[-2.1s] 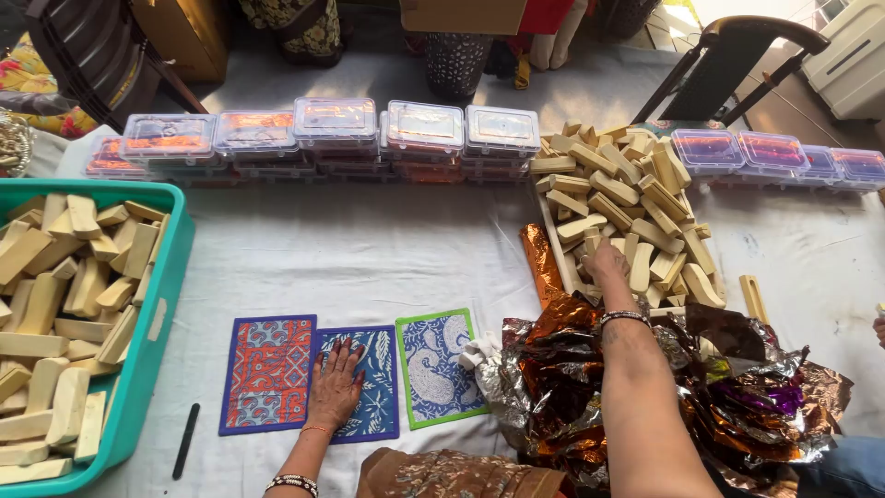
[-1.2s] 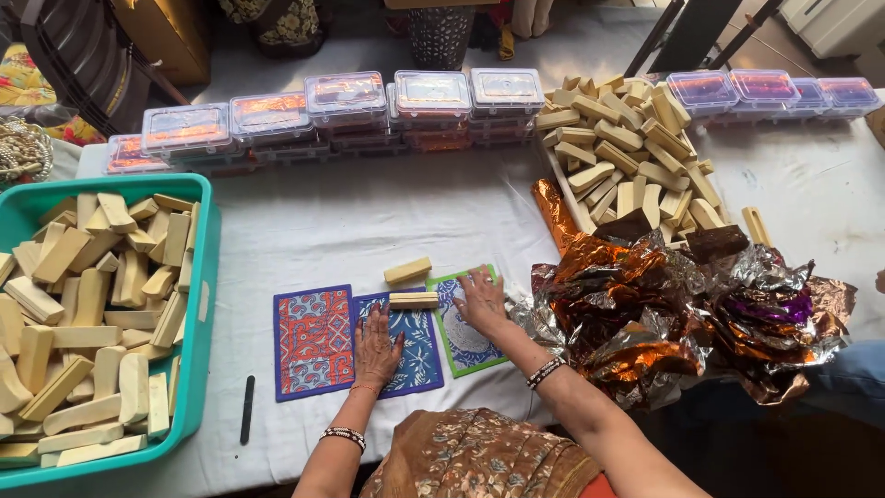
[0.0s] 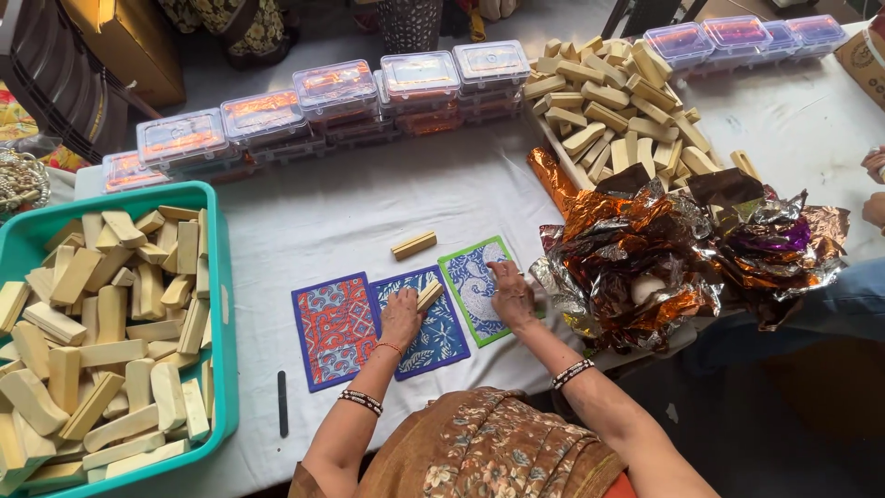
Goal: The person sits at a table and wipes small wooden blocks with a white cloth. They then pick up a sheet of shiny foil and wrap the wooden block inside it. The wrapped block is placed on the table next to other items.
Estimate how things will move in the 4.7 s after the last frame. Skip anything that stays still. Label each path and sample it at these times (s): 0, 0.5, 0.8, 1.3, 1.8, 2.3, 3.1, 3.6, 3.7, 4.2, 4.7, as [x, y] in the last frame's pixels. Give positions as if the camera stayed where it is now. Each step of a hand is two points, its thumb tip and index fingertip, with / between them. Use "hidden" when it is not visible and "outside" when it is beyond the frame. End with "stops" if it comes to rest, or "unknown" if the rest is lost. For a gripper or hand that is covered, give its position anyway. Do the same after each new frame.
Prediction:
pale grooved wooden block: [426, 296] [423, 289] [406, 289] [408, 287] [439, 302] [450, 286] [441, 294] [440, 276] [442, 276] [449, 279] [465, 293]
white cloth: [528, 284] [509, 290] [506, 286] [487, 295] [446, 318] [470, 270] [440, 299] [450, 271] [459, 265] [468, 258] [468, 259]
left hand: [423, 314]/[416, 297] [421, 310]/[419, 277] [421, 310]/[414, 286] [416, 303]/[393, 267] [416, 267]/[456, 267] [444, 271]/[460, 272] [440, 277]/[461, 276] [428, 257]/[449, 259] [435, 269]/[456, 265] [453, 273]/[457, 268] [456, 269]/[474, 288]
right hand: [501, 285]/[489, 265] [488, 311]/[489, 290] [501, 304]/[493, 294] [491, 308]/[477, 296] [434, 290]/[430, 275] [476, 239]/[479, 237] [433, 292]/[426, 276] [452, 262]/[452, 246] [430, 285]/[425, 267] [475, 236]/[470, 236] [469, 234]/[465, 238]

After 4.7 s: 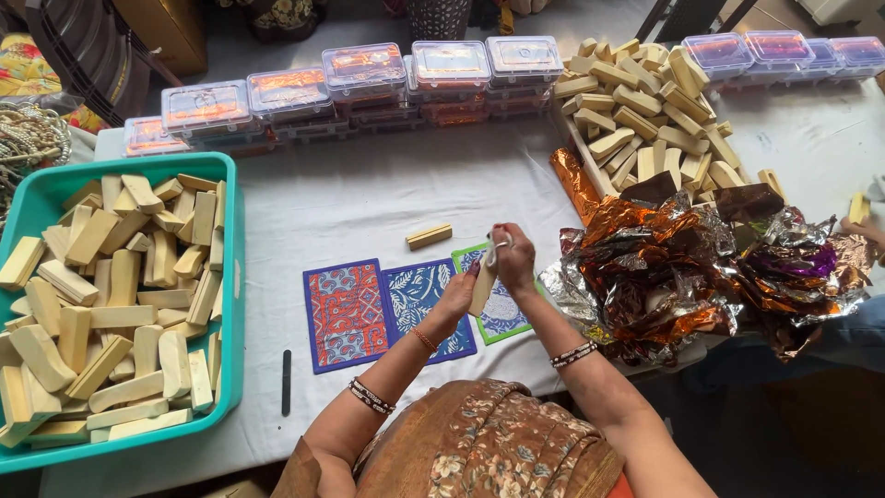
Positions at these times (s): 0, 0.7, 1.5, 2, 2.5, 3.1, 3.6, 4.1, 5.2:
pale grooved wooden block: [481, 288] [475, 298] [472, 283] [476, 295] [437, 291] [428, 295] stops
pale grooved wooden block: [429, 237] [429, 237] [429, 237] [429, 237] [429, 237] [433, 237] [437, 238] [439, 239] [478, 285]
white cloth: [491, 253] [485, 266] [498, 257] [479, 260] [510, 278] [511, 280] [512, 282] [511, 281] [485, 264]
left hand: [476, 263]/[490, 283] [477, 266]/[487, 289] [475, 270]/[479, 280] [471, 273]/[483, 287] [443, 275]/[431, 269] [420, 253]/[421, 241] [430, 246]/[426, 236] [432, 253]/[424, 237] [475, 276]/[482, 288]
right hand: [495, 229]/[489, 232] [489, 242]/[485, 244] [504, 236]/[497, 238] [481, 249]/[468, 243] [487, 291]/[491, 272] [486, 292]/[491, 273] [488, 292]/[491, 274] [487, 292]/[491, 274] [483, 255]/[485, 255]

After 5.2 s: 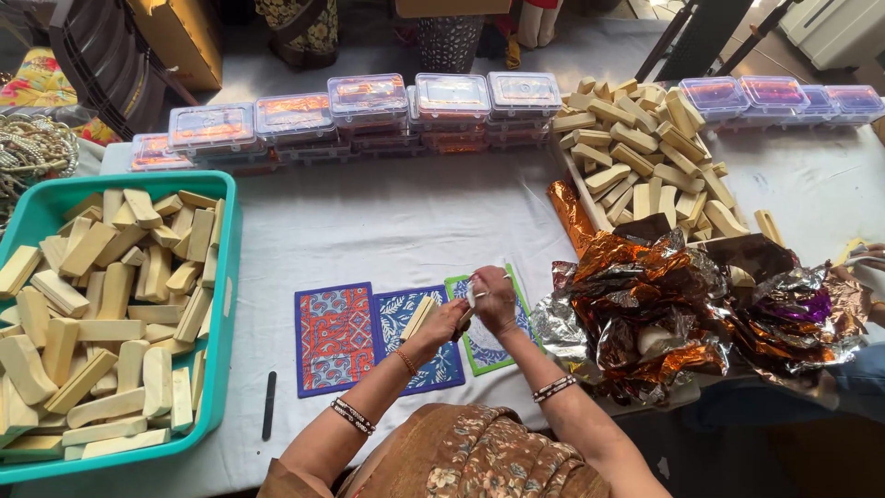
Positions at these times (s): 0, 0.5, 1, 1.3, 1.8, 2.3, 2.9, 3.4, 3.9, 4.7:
pale grooved wooden block: [465, 313] [462, 310] [455, 290] [445, 298] [447, 295] [463, 295] [445, 301] [457, 297] [468, 305] [466, 281]
white cloth: [474, 290] [474, 293] [465, 293] [460, 301] [482, 290] [497, 283] [459, 298] [473, 293] [502, 265] [468, 282]
left hand: [465, 302]/[472, 314] [463, 296]/[475, 310] [456, 310]/[455, 305] [446, 323]/[449, 286] [459, 309]/[446, 300] [469, 310]/[459, 298] [453, 320]/[451, 281] [456, 297]/[465, 291] [460, 301]/[467, 319] [460, 291]/[462, 284]
right hand: [473, 282]/[475, 281] [467, 290]/[462, 287] [454, 292]/[461, 276] [446, 310]/[452, 309] [469, 279]/[478, 273] [505, 263]/[497, 268] [443, 307]/[452, 306] [458, 288]/[458, 294] [482, 257]/[491, 257] [462, 283]/[483, 259]

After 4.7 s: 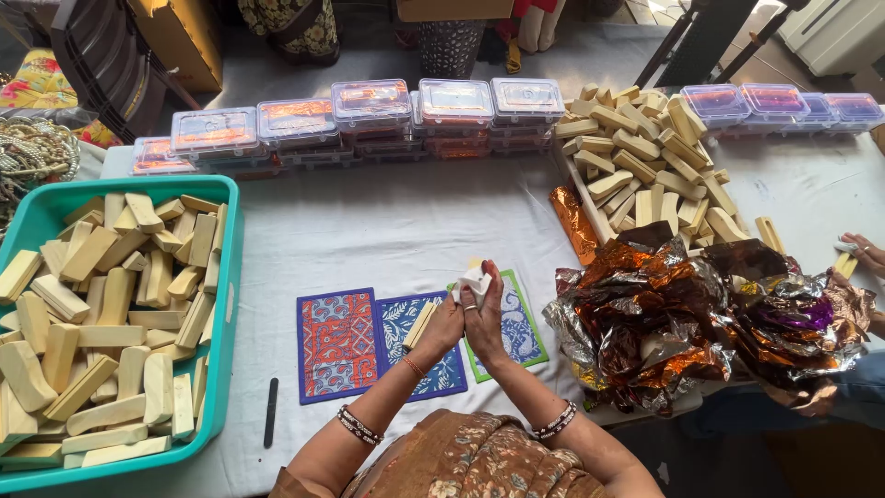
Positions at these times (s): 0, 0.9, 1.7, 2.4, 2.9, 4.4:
pale grooved wooden block: [472, 284] [447, 303] [464, 297] [467, 318] [465, 300] [459, 297]
white cloth: [473, 285] [468, 304] [455, 316] [479, 291] [479, 292] [477, 275]
left hand: [465, 293]/[466, 286] [441, 299]/[445, 295] [452, 301]/[467, 301] [462, 306]/[475, 303] [464, 315]/[468, 297] [466, 308]/[458, 291]
right hand: [467, 286]/[488, 262] [454, 317]/[457, 309] [449, 312]/[447, 296] [477, 282]/[476, 275] [459, 295]/[455, 292] [463, 274]/[471, 266]

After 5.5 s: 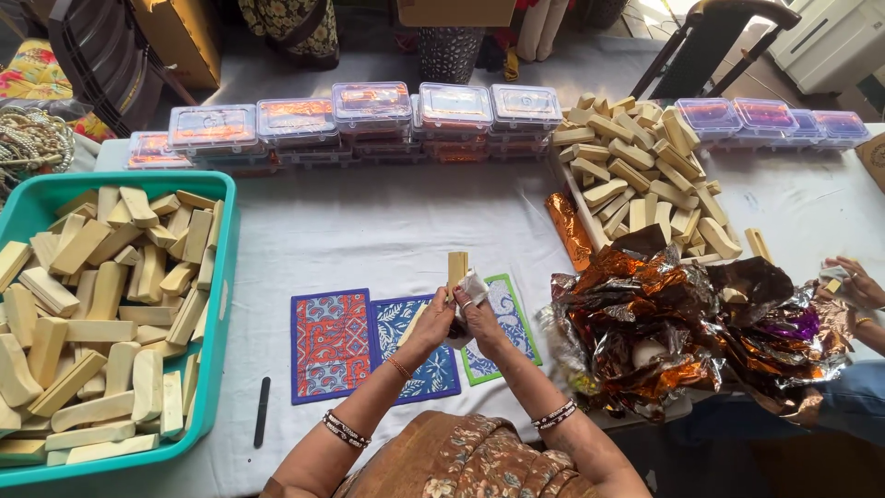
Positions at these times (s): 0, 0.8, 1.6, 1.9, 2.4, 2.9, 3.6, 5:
pale grooved wooden block: [458, 278] [463, 316] [455, 293] [453, 314] [451, 281] [465, 308] [466, 307] hidden
white cloth: [473, 288] [488, 274] [495, 274] [472, 304] [473, 283] [489, 274] [498, 272] [471, 293]
left hand: [457, 298]/[458, 291] [455, 303]/[461, 316] [438, 288]/[455, 286] [463, 297]/[474, 298] [458, 298]/[450, 273] [475, 317]/[466, 316] [454, 298]/[458, 323] [463, 314]/[453, 306]
right hand: [457, 289]/[451, 285] [476, 276]/[471, 274] [486, 271]/[497, 256] [455, 303]/[459, 287] [458, 290]/[458, 287] [473, 273]/[478, 281] [493, 272]/[485, 273] [460, 295]/[470, 278]

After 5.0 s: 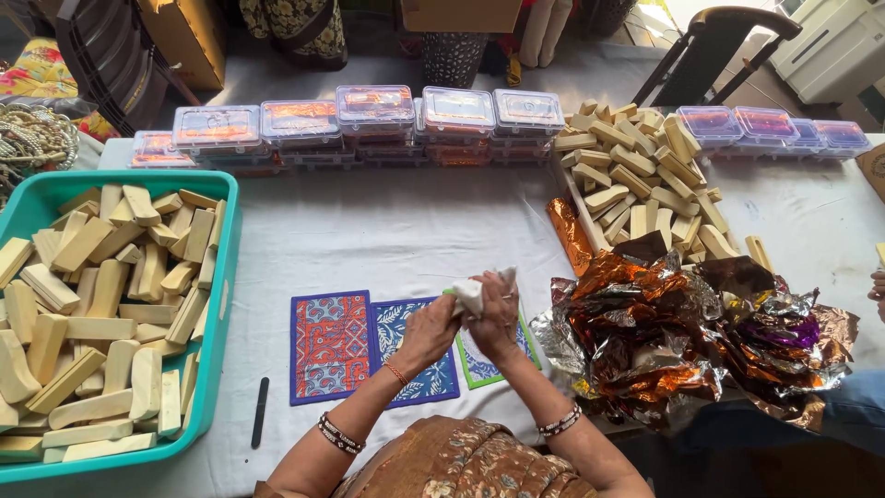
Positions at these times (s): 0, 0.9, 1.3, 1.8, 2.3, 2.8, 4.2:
pale grooved wooden block: hidden [461, 296] [462, 317] [474, 294] [458, 293] [452, 312] [474, 300]
white cloth: [473, 293] [494, 281] [472, 285] [466, 313] [472, 288] [465, 295] [501, 277]
left hand: [464, 315]/[454, 306] [452, 301]/[450, 299] [464, 304]/[469, 309] [451, 292]/[471, 287] [462, 306]/[461, 282] [461, 308]/[466, 314] [460, 301]/[466, 314]
right hand: [461, 296]/[472, 279] [507, 275]/[493, 276] [461, 284]/[472, 269] [458, 314]/[455, 298] [473, 286]/[469, 274] [458, 295]/[459, 296] [515, 267]/[502, 268]

